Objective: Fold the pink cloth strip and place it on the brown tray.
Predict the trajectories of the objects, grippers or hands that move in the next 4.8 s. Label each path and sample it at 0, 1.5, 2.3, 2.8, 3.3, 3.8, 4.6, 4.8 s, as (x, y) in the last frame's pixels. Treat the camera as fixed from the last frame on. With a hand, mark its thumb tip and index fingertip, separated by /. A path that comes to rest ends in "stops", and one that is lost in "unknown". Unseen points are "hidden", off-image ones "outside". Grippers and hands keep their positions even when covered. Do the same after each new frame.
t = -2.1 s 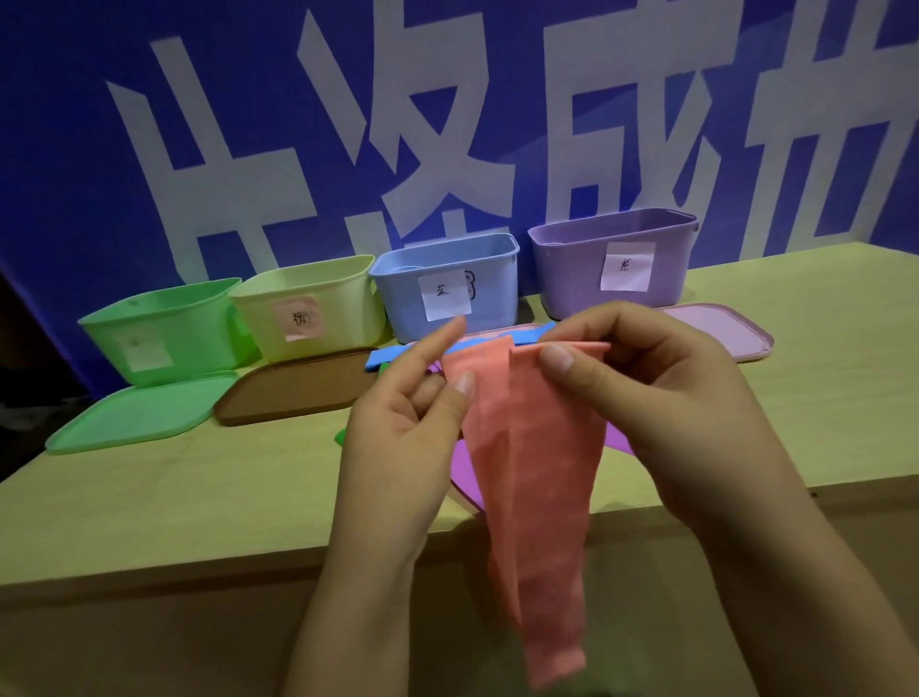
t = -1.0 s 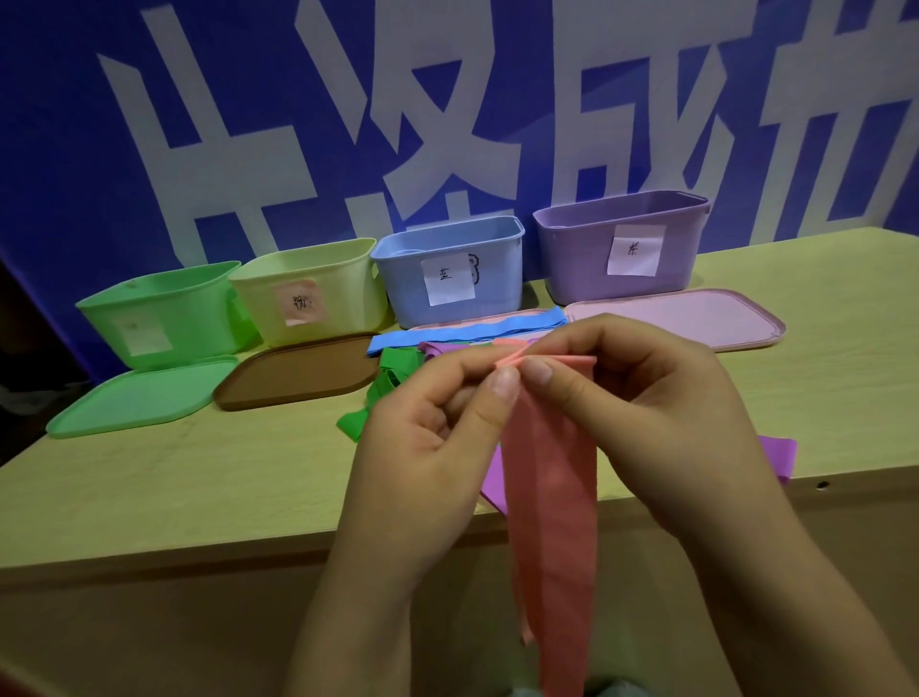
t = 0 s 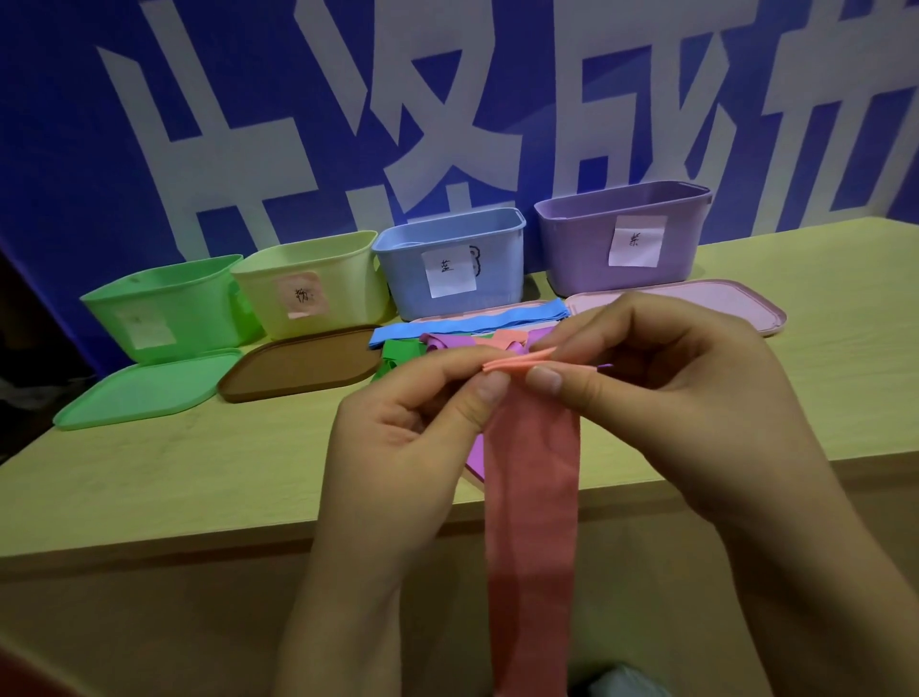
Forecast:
pink cloth strips (stacked bunch): (531, 517) (523, 511) (530, 514) (554, 525) (535, 527) (542, 531) (452, 398) (451, 388)
left hand: (515, 377)/(523, 338) (518, 381)/(532, 332) (513, 386)/(511, 375) (519, 394)/(514, 385) (509, 400)/(503, 387) (540, 406)/(554, 363) (378, 153)/(393, 151) (377, 151)/(388, 155)
right hand: (536, 384)/(543, 368) (533, 401)/(534, 382) (562, 374)/(538, 385) (574, 363)/(549, 390) (562, 368)/(531, 387) (539, 397)/(540, 393) (465, 529)/(481, 548) (499, 498)/(472, 544)

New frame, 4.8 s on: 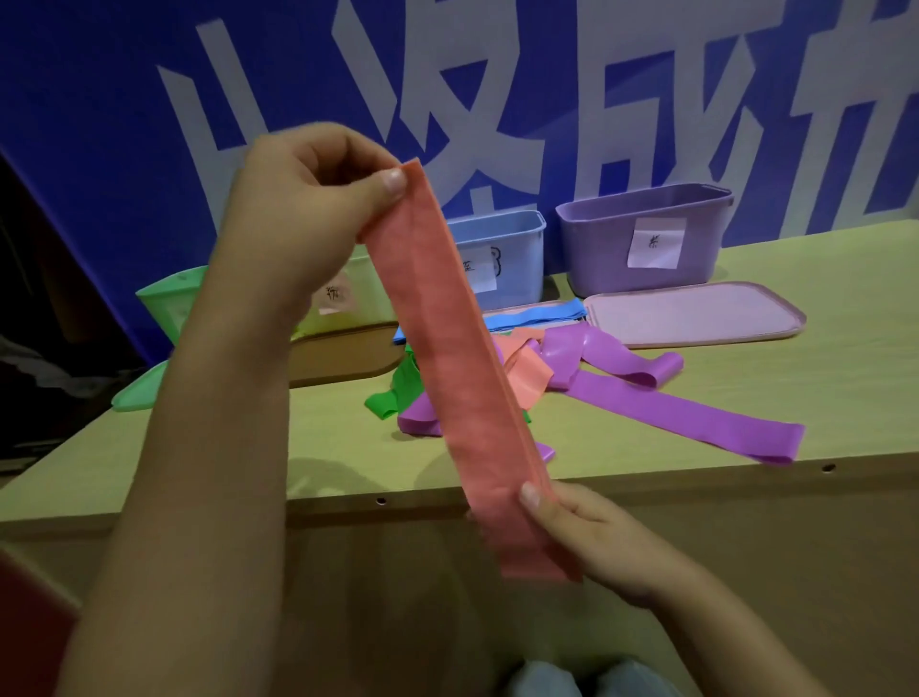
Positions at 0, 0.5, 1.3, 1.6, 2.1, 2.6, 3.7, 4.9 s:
pink cloth strips (stacked bunch): (462, 371) (467, 336) (452, 336) (445, 346) (441, 343) (439, 364) (412, 438) (440, 444)
single pink cloth strip: (524, 366) (524, 366) (524, 366) (524, 366) (524, 366) (524, 366) (516, 373) (495, 262)
left hand: (401, 162)/(410, 164) (425, 97)/(437, 98) (407, 90)/(415, 92) (397, 104)/(404, 105) (363, 98)/(366, 103) (355, 158)/(387, 137) (391, 348)/(401, 331) (401, 269)/(456, 312)
right hand: (505, 474)/(480, 518) (517, 461)/(491, 498) (514, 464)/(513, 488) (497, 478)/(505, 490) (482, 472)/(511, 446) (485, 480)/(519, 496) (510, 333)/(526, 340) (516, 163)/(512, 146)

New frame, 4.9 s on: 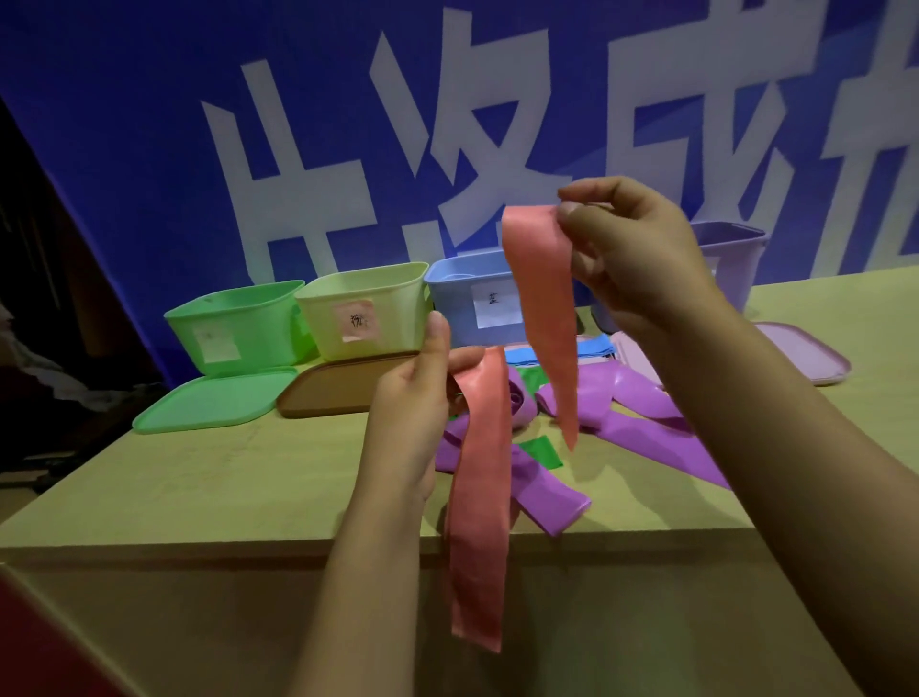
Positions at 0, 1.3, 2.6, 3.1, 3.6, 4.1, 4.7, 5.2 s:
pink cloth strips (stacked bunch): (481, 496) (545, 545) (611, 576) (608, 561) (596, 570) (611, 556) (614, 580) (607, 582)
single pink cloth strip: (547, 309) (596, 503) (627, 577) (621, 562) hidden hidden hidden hidden
left hand: (447, 312)/(497, 354) (552, 393)/(551, 397) (577, 432)/(591, 401) (552, 442)/(603, 420) (562, 445)/(579, 420) (581, 447)/(580, 398) (577, 472)/(585, 430) (588, 510)/(580, 440)
right hand: (563, 207)/(562, 191) (579, 413)/(593, 368) (616, 444)/(612, 439) (609, 440)/(596, 429) (599, 442)/(598, 430) (596, 464)/(653, 415) (612, 451)/(612, 447) (617, 459)/(614, 459)

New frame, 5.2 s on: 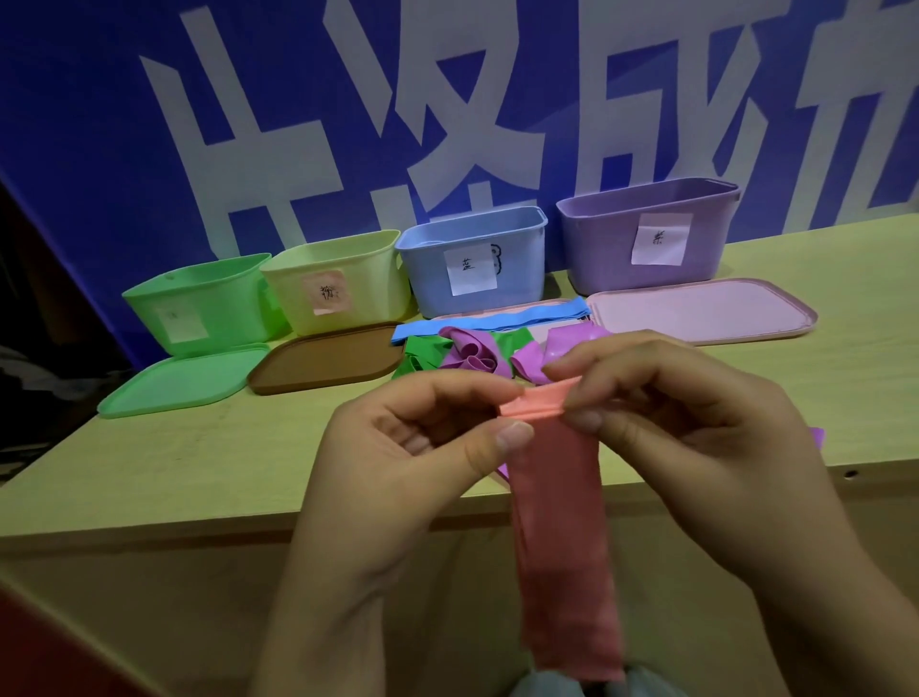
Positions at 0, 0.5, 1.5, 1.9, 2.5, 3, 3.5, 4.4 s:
pink cloth strips (stacked bunch): (563, 532) (570, 534) (582, 549) (592, 544) (561, 524) (552, 529) (576, 539) (598, 563)
left hand: (546, 463)/(537, 392) (534, 440)/(535, 395) (528, 440)/(534, 413) (543, 452)/(527, 405) (542, 418)/(528, 387) (518, 412)/(511, 368) (558, 403)/(567, 374) (555, 441)/(559, 450)
right hand: (574, 410)/(570, 410) (560, 410)/(559, 400) (551, 430)/(550, 408) (576, 412)/(565, 415) (554, 407)/(559, 398) (547, 412)/(567, 349) (572, 407)/(587, 376) (569, 470)/(576, 457)

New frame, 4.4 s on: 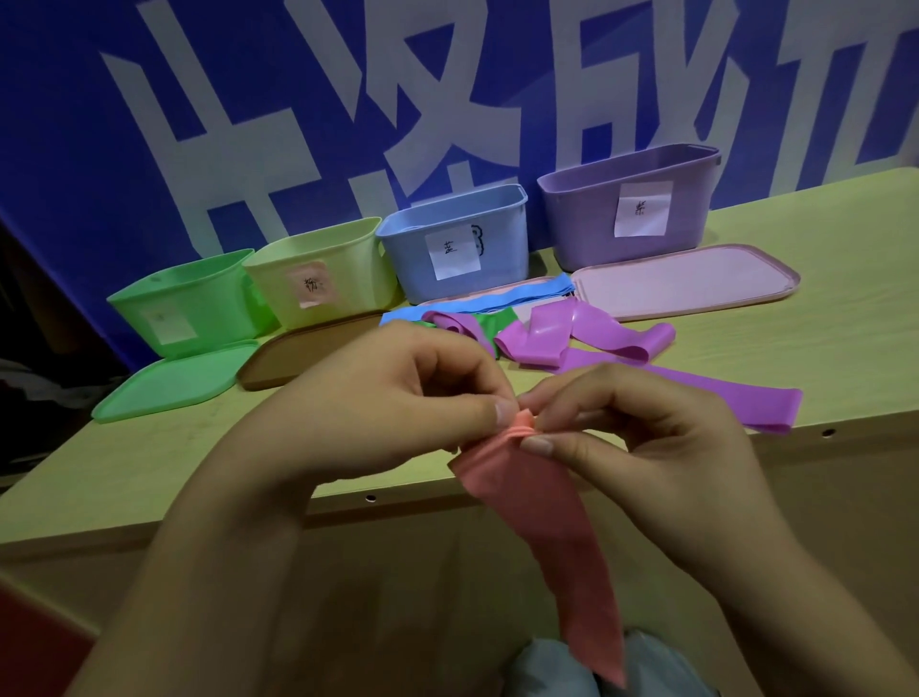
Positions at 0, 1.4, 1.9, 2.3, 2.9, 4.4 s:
pink cloth strips (stacked bunch): (557, 532) (451, 418) (340, 287) (302, 196) (358, 207) (289, 321)
left hand: (515, 416)/(522, 425) (386, 232)/(392, 220) (186, 152)/(188, 135) (210, 47)/(224, 35) (224, 28)/(246, 14) (220, 357)/(221, 352)
right hand: (527, 443)/(533, 430) (457, 460)/(477, 456) (489, 430)/(483, 417) (482, 390)/(486, 386) (480, 406)/(490, 423) (380, 311)/(399, 314)

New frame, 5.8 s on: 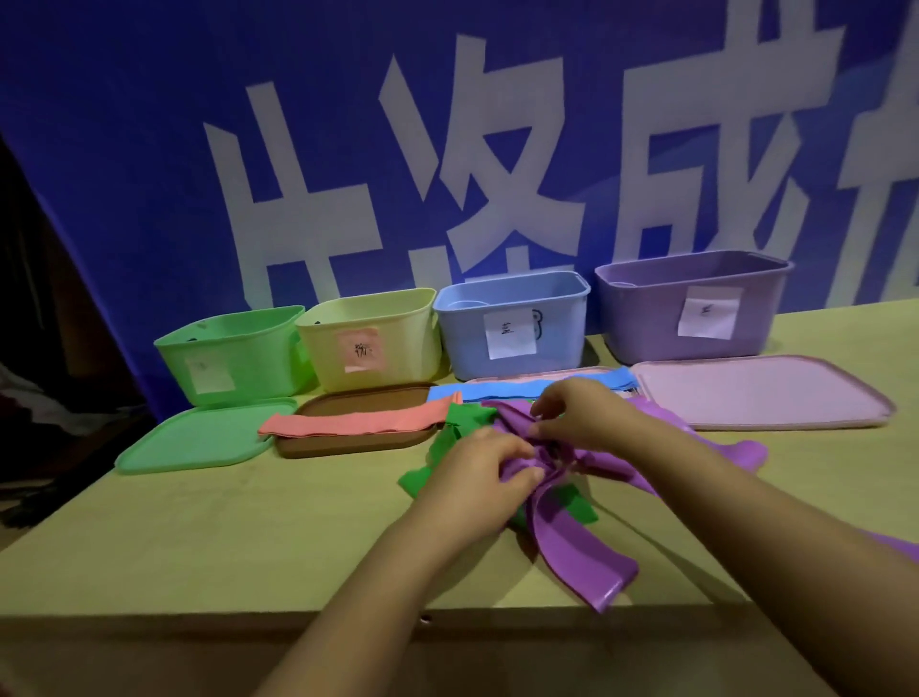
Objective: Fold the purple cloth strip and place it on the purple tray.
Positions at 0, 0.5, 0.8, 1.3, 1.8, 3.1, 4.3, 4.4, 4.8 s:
purple cloth strip: (563, 525) (659, 478) (715, 477) (784, 454) (828, 602) (651, 611) (696, 597) (694, 595) hidden
purple cloth strip: (686, 438) (686, 438) (686, 438) (686, 438) (686, 438) (686, 438) (674, 399) (694, 381) (692, 391)
left hand: (540, 463)/(538, 445) (571, 435)/(570, 458) (615, 350)/(570, 318) (618, 226)/(619, 202) (536, 200)/(544, 190) (522, 347)/(535, 339) (547, 452)/(594, 438) (550, 441)/(587, 421) (623, 339)/(602, 325)
right hand: (523, 434)/(532, 416) (605, 389)/(602, 388) (621, 361)/(626, 366) (591, 478)/(578, 453) (591, 640)/(574, 632) outside (693, 324)/(690, 319) (699, 295)/(697, 293) (795, 289)/(704, 177)

